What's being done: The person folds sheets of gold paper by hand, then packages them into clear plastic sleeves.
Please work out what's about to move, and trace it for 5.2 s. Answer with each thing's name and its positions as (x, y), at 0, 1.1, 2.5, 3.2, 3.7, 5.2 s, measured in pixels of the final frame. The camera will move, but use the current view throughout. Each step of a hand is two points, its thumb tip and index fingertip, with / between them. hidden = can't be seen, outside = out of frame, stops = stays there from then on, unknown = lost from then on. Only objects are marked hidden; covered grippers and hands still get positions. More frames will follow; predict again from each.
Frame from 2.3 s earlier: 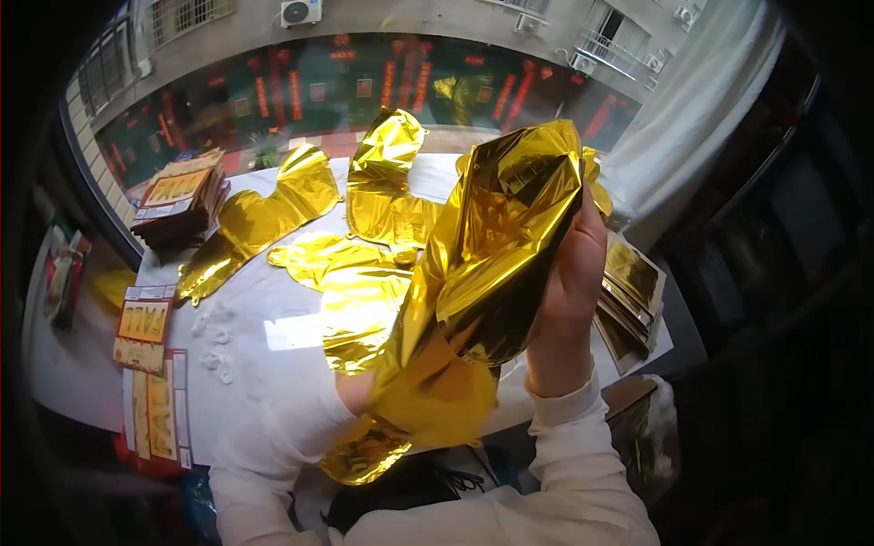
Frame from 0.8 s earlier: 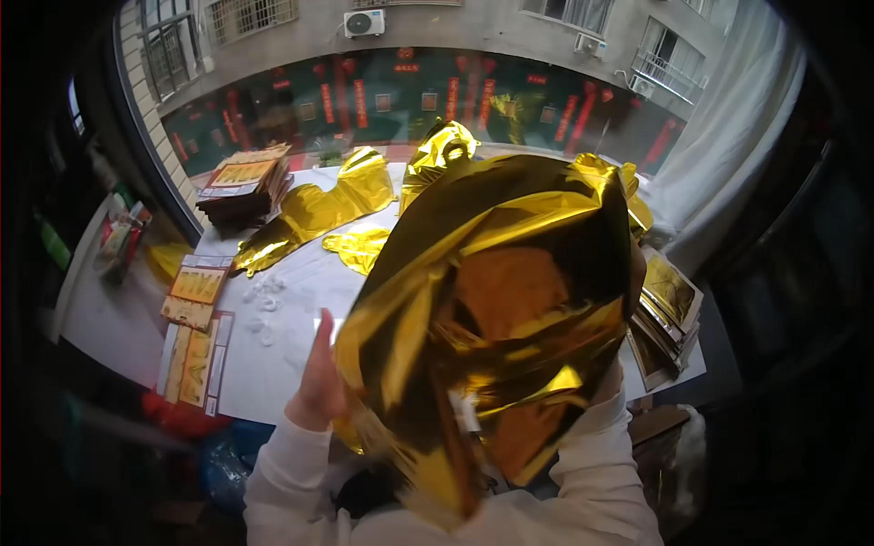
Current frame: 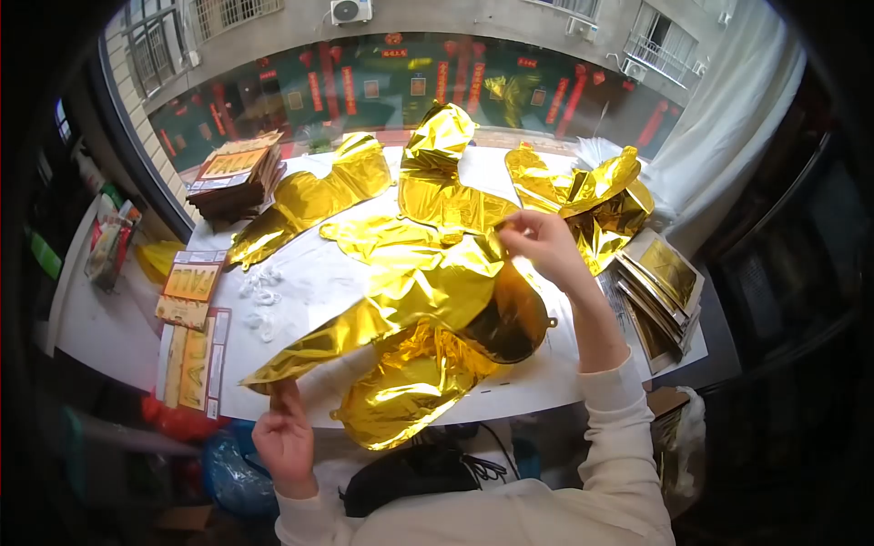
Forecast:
gold foil letter balloon: (430, 300) (390, 293) (422, 331) (427, 333) (427, 335) (411, 338)
left hand: (270, 402)/(270, 377) (466, 328)/(474, 262) (316, 366)/(317, 349) (317, 370)/(316, 344) (311, 365)/(310, 346) (311, 365)/(302, 332)
right hand: (499, 236)/(497, 230) (497, 328)/(475, 280) (520, 261)/(533, 255) (527, 290)/(521, 271) (527, 289)/(525, 267) (529, 288)/(527, 267)

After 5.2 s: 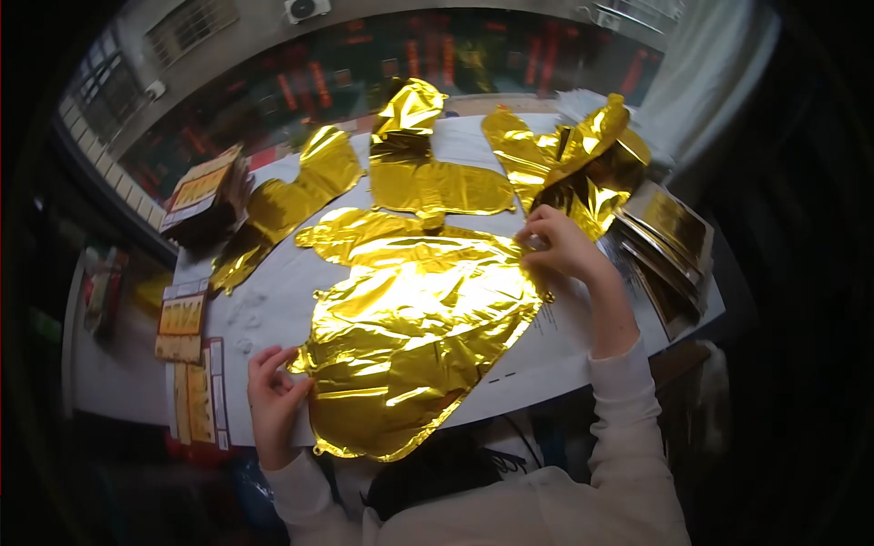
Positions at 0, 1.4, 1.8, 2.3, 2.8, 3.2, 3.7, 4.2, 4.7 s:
gold foil letter balloon: (284, 205) (284, 205) (288, 202) (300, 195) (417, 77) outside (253, 106) (382, 193) (395, 298)
left hand: (306, 382)/(291, 349) (216, 296)/(200, 286) (216, 297)/(195, 271) (226, 296)/(226, 279) (230, 292)/(228, 279) (231, 279)/(223, 269) (187, 338)/(305, 270) (218, 296)/(240, 275) (282, 386)/(280, 380)
right hand: (525, 264)/(519, 241) (214, 289)/(219, 286) (218, 270)/(222, 263) (227, 235)/(233, 233) (484, 12)/(482, 17) outside unknown

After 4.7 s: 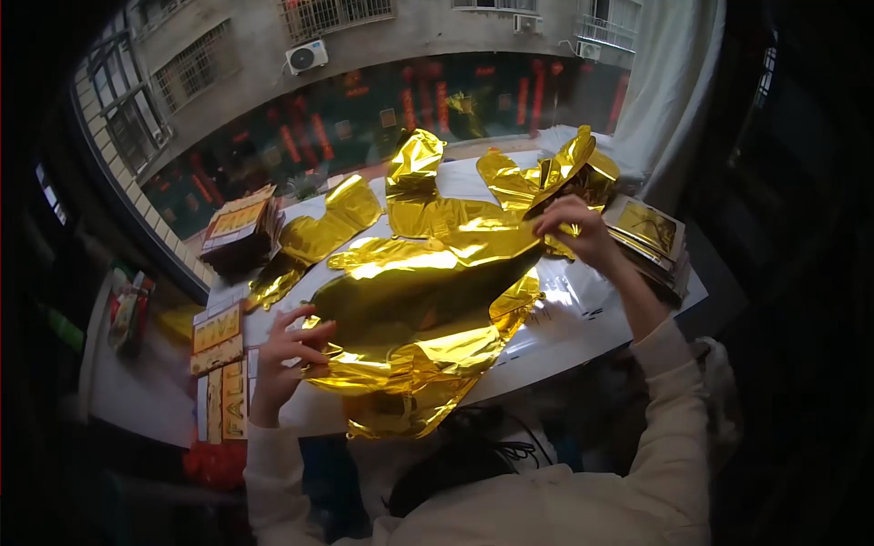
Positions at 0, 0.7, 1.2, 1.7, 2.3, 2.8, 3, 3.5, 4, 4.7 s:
gold foil letter balloon: (417, 303) (421, 344) (410, 350) (409, 352) (401, 353) (410, 351) (405, 354) (410, 348) (410, 350) (408, 360)
gold foil A-shaped balloon: (389, 253) (389, 253) (389, 253) (389, 253) (389, 253) (389, 253) (389, 253) (389, 253) (389, 253) (397, 278)
left hand: (325, 367)/(325, 362) (326, 362)/(330, 338) (329, 363)/(331, 345) (329, 364)/(332, 345) (328, 363)/(332, 345) (353, 432)/(351, 394) (355, 447)/(350, 406) (347, 436)/(346, 406) (357, 435)/(355, 417) (360, 448)/(355, 449)
right hand: (545, 233)/(542, 230) (525, 271)/(515, 268) (465, 326)/(439, 302) (465, 327)/(443, 303) unknown

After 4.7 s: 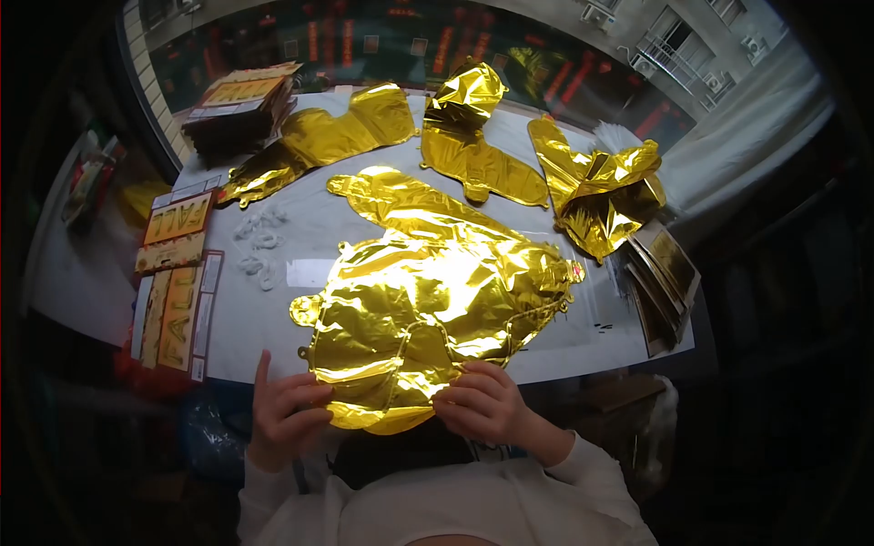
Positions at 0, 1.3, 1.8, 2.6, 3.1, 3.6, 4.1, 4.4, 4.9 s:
gold foil letter balloon: (410, 321) (411, 340) (410, 340) (412, 339) (411, 336) (410, 318) stops
gold foil A-shaped balloon: (426, 218) (425, 240) stops
left hand: (325, 413)/(321, 415) (310, 390)/(320, 385) (320, 386)/(325, 380) (319, 381)/(331, 364) (318, 383)/(329, 367) (319, 331)/(310, 321) (323, 314)/(306, 306) (323, 313)/(303, 303) (323, 312)/(296, 293)
right hand: (443, 410)/(436, 404) (477, 391)/(473, 380) (480, 389)/(477, 380) (482, 383)/(471, 373) (485, 385)/(473, 371) (479, 344)/(481, 337) (473, 322)/(478, 306) (473, 317)/(471, 311) (480, 316)/(477, 309)

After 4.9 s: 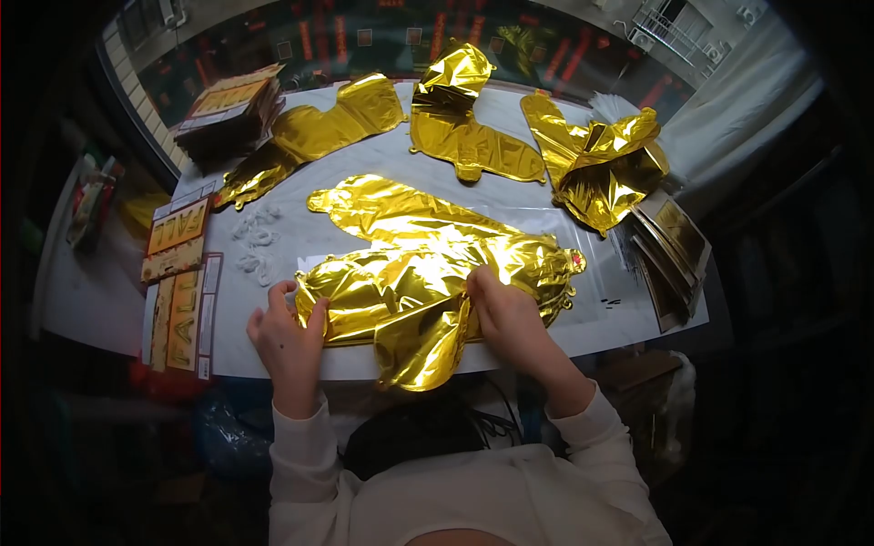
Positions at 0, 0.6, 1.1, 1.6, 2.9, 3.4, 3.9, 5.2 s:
gold foil letter balloon: (407, 300) (409, 299) (406, 296) (405, 297) (406, 298) (408, 296) (415, 295) (441, 285)
gold foil A-shaped balloon: (418, 225) (417, 226) (412, 224) (411, 224) (410, 225) (410, 225) (421, 225) (444, 228)
right hand: (477, 297)/(474, 290) (476, 300)/(457, 295) (457, 315)/(459, 300) (465, 323)/(461, 305) (480, 283)/(482, 260) (508, 310)/(507, 280) (515, 295)/(510, 274) (541, 317)/(521, 241)

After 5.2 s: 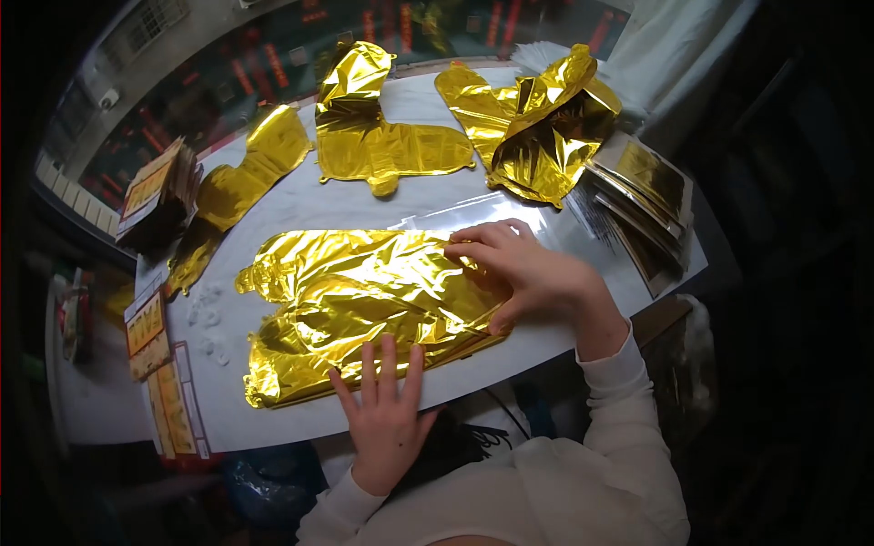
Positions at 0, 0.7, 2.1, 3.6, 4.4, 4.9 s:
gold foil letter balloon: (376, 324) (381, 320) (361, 336) (390, 321) (369, 331) (368, 330)
gold foil A-shaped balloon: (362, 262) (369, 261) (342, 263) (372, 263) (353, 262) (361, 260)
left hand: (436, 412)/(416, 350) (438, 409)/(387, 344) (285, 392)/(247, 363) (376, 364)/(352, 320) (377, 369)/(341, 323) (378, 369)/(340, 325)
right hand: (498, 326)/(451, 250) (499, 313)/(460, 257) (455, 331)/(433, 281) (457, 237)/(459, 236) (436, 319)/(412, 294) (428, 371)/(387, 345)

